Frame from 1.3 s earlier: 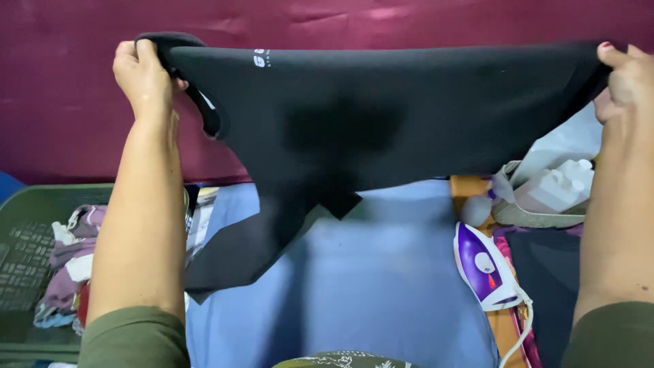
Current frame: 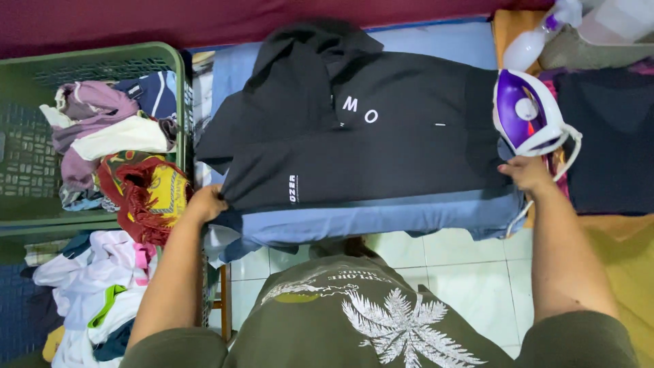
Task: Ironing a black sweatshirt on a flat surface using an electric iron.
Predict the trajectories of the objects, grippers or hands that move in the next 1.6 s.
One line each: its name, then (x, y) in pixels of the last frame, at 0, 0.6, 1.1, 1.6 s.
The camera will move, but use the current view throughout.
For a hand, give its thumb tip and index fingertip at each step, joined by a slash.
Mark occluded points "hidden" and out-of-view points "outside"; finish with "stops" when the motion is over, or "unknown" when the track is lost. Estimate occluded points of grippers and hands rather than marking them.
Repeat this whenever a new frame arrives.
black sweatshirt with white lettering: (353, 128) (352, 129) (342, 144) (341, 147)
left hand: (227, 204)/(230, 193) (225, 196)/(228, 193) (236, 200)/(220, 190) (238, 186)/(226, 176)
right hand: (500, 165)/(510, 167) (491, 172)/(504, 182) (473, 183)/(494, 166) (434, 161)/(435, 149)

